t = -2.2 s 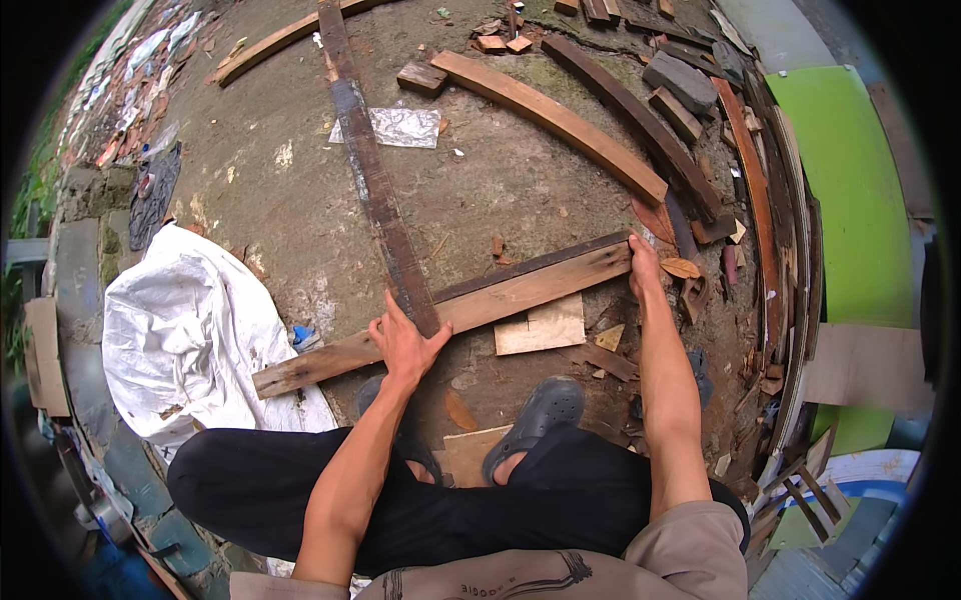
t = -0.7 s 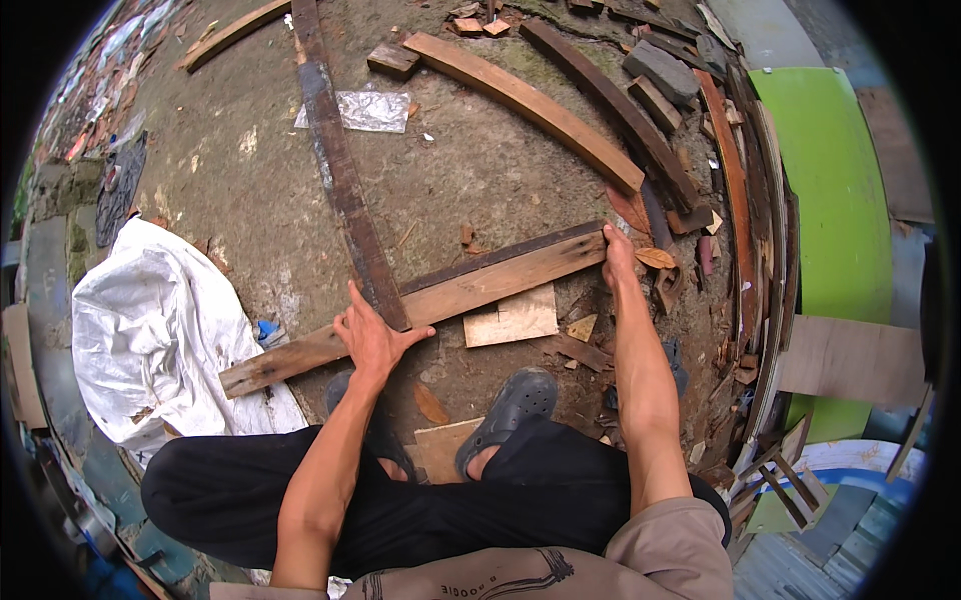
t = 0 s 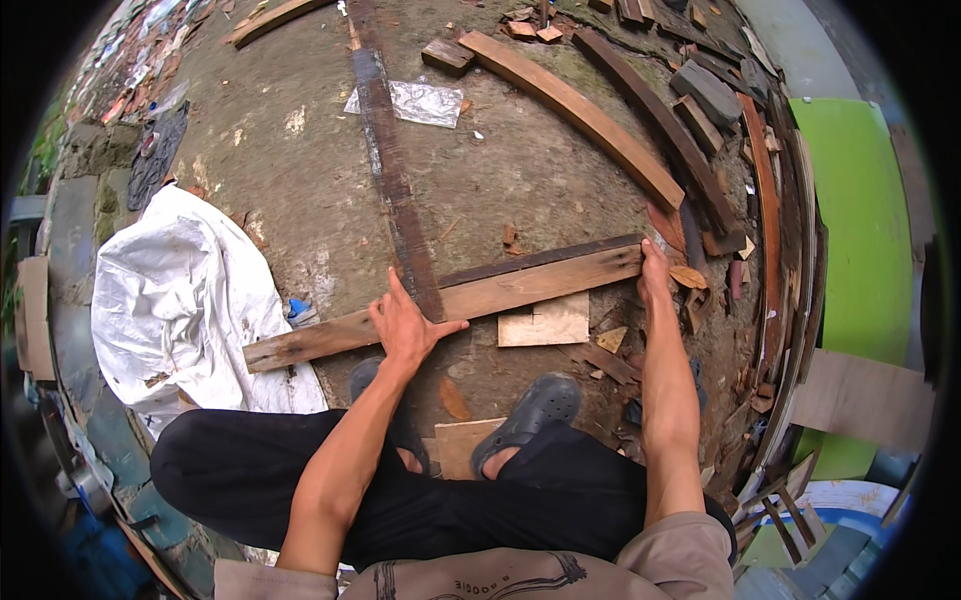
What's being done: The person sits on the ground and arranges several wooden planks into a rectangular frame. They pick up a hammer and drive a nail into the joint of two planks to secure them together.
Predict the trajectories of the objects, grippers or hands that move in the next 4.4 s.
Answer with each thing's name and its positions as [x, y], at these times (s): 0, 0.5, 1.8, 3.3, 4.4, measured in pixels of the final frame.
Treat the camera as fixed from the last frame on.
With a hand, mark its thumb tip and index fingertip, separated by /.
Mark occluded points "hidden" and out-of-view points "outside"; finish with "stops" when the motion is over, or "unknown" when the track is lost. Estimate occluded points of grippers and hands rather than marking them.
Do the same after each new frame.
thin dark wooden strip: [541, 258] [543, 255] [557, 195] stops
light brown plank with nail holes: [453, 303] [454, 301] [434, 305] [435, 293] [434, 294]
left hand: [465, 328]/[388, 269] [464, 327]/[390, 271] [435, 330]/[419, 262] [435, 318]/[419, 252] [437, 319]/[420, 250]
right hand: [646, 238]/[642, 233] [647, 231]/[643, 229] [468, 317]/[431, 276] [463, 305]/[434, 276] [460, 310]/[452, 264]

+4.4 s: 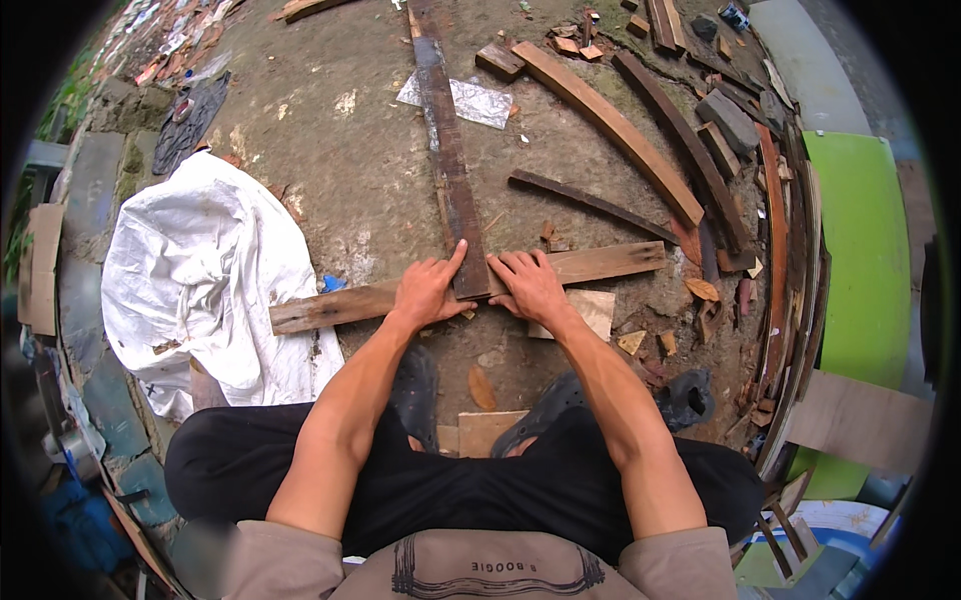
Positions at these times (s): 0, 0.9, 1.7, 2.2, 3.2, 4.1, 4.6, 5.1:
small pale plywood piece: [586, 315] [562, 318] [463, 339] [461, 323] [468, 313] [492, 253] stops
right hand: [494, 301]/[491, 256] [558, 348]/[583, 288] [478, 359]/[487, 311] [473, 338]/[484, 303] [481, 330]/[496, 301] [492, 303]/[502, 274] [500, 298]/[508, 266] [500, 296]/[509, 260]

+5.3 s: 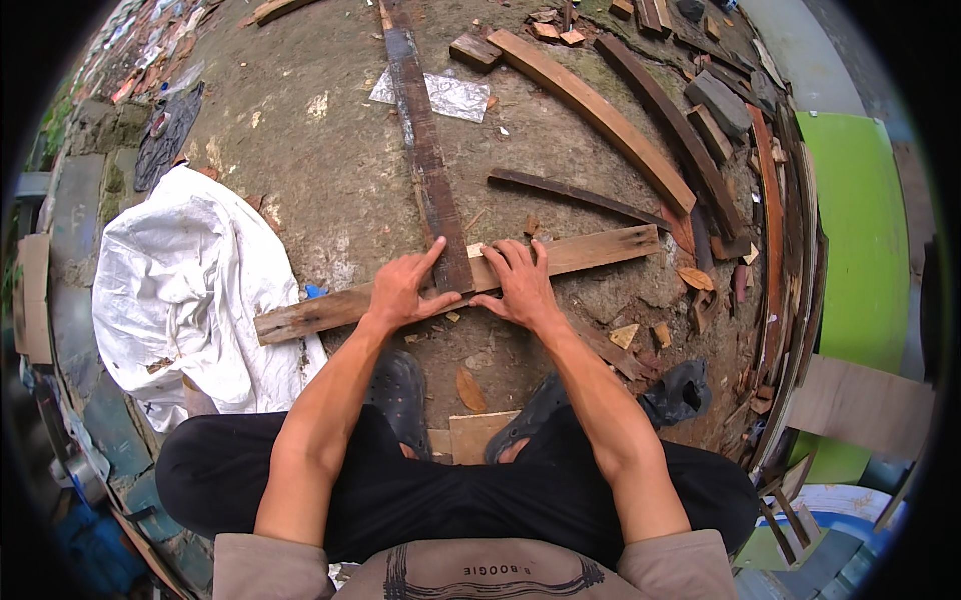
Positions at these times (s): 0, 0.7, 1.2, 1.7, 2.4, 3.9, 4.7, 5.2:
thin dark wooden strip: [575, 195] [577, 194] [562, 218] [557, 228] [570, 233] [571, 236] [567, 236] [562, 203]
light brown plank with nail holes: [459, 279] [468, 276] [481, 270] [482, 274] [487, 273] [489, 273] [484, 275] [471, 275]
left hand: [456, 298]/[443, 242] [453, 245]/[416, 227] [472, 250]/[461, 214] [489, 246]/[488, 233] [494, 256]/[490, 239] [487, 298]/[478, 244] [489, 296]/[479, 237] [477, 299]/[432, 235]
right hand: [477, 302]/[487, 248] [603, 210]/[600, 191] [596, 219]/[578, 204] [610, 221]/[612, 204] [647, 209]/[645, 215] [657, 221]/[653, 216] [654, 220]/[648, 221] [678, 197]/[665, 204]

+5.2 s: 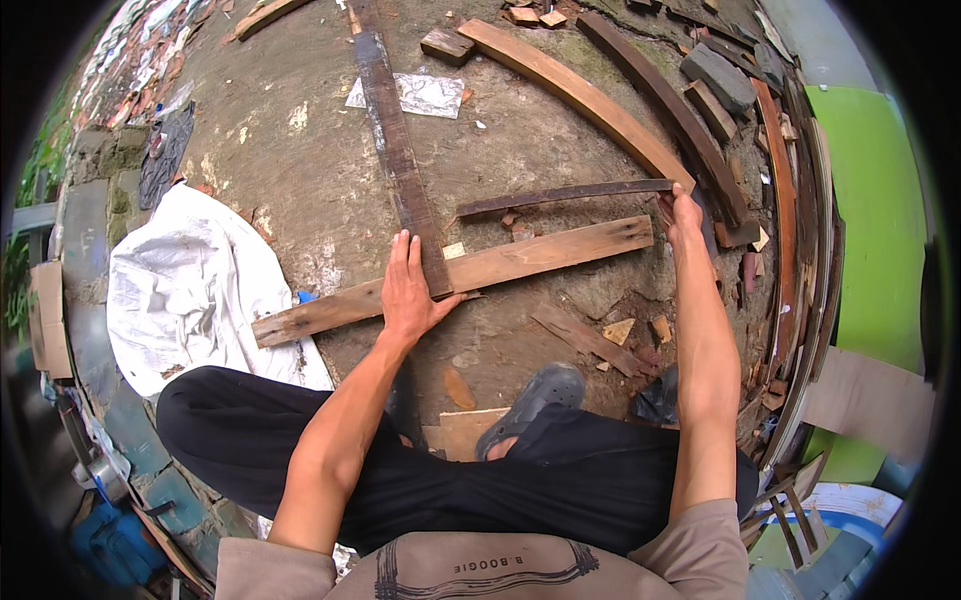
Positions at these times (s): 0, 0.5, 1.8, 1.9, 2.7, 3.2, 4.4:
light brown plank with nail holes: [456, 274] [451, 278] [447, 280] [442, 281] [491, 273] stops
black plastic bag: [656, 399] [656, 399] [656, 399] [656, 399] [656, 399] [693, 402] [681, 395]
left hand: [469, 297]/[418, 235] [446, 301]/[406, 239] [448, 304]/[411, 235] [447, 302]/[411, 235] [626, 353]/[607, 348] [606, 350]/[591, 333] [650, 348]/[632, 334]
right hand: [686, 184]/[673, 191] [495, 292]/[474, 235] [487, 285]/[458, 246] [476, 291]/[448, 259] [624, 364]/[639, 361] [675, 376]/[691, 411] [677, 395]/[676, 386]

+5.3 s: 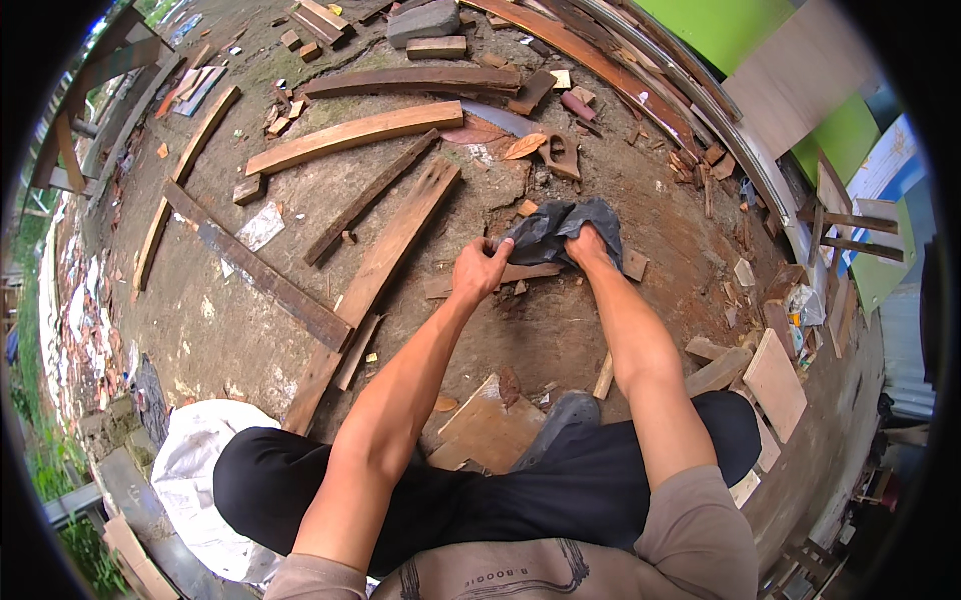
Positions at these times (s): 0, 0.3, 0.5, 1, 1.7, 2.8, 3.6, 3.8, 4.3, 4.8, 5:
small metal nail: hidden hidden hidden hidden [384, 321] hidden [349, 342] stops
left hand: [506, 243]/[490, 255] [501, 279]/[483, 284] [489, 269]/[469, 276] [482, 270]/[464, 262] [378, 329]/[373, 322] [341, 343]/[337, 340] stops
right hand: [564, 231]/[572, 221] [563, 224]/[577, 214] [575, 221]/[583, 220] [546, 236]/[547, 235] [392, 315]/[385, 318] [417, 291]/[431, 299] [356, 347]/[357, 338] [353, 345]/[354, 337] [355, 340]/[357, 338] [350, 340]/[358, 339] [352, 351]/[354, 341]

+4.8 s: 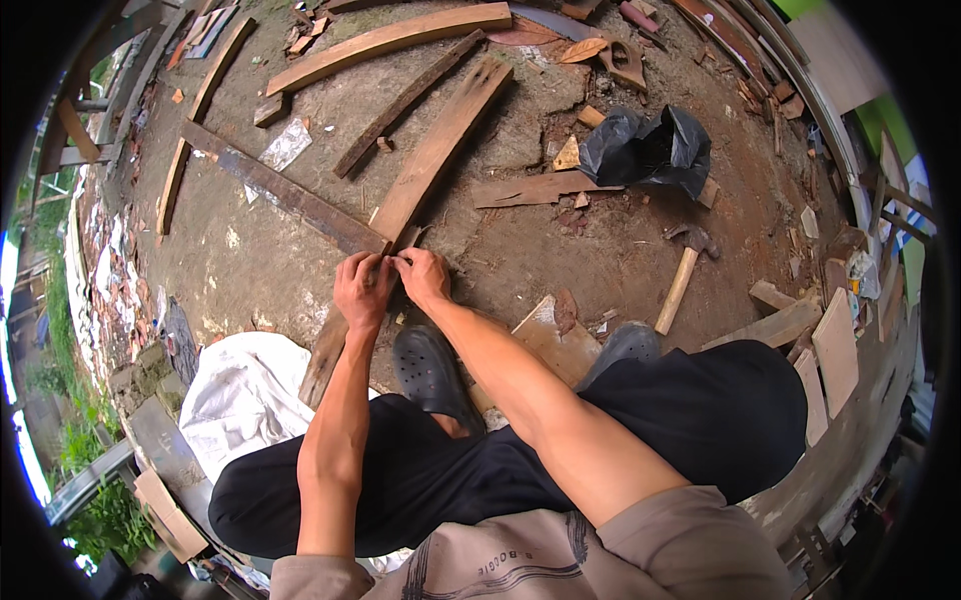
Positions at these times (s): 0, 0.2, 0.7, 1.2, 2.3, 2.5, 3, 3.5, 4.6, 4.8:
claw hammer with wooden handle: [680, 279] [680, 279] [680, 279] [680, 279] [691, 257] [629, 221] [449, 166] [422, 184] [446, 188] [453, 180]
small metal nail: [389, 256] [395, 261] [388, 260] [385, 258] [429, 175] [442, 134] [351, 89] [356, 243] [369, 239] [369, 236]
left hand: [389, 257]/[381, 255] [386, 258]/[378, 256] [385, 259]/[375, 256] [387, 258]/[376, 255] [433, 175]/[431, 177] [437, 134]/[439, 138] [350, 91]/[353, 92] [355, 244]/[353, 243] [370, 241]/[366, 239] [372, 241]/[367, 238]
right hand: [395, 255]/[403, 253] [396, 267]/[399, 256] [395, 282]/[393, 259] [398, 272]/[395, 257] [687, 280]/[704, 272] [635, 249]/[649, 229] [427, 178]/[442, 184] [401, 196]/[418, 200] [426, 199]/[438, 198] [431, 190]/[444, 192]

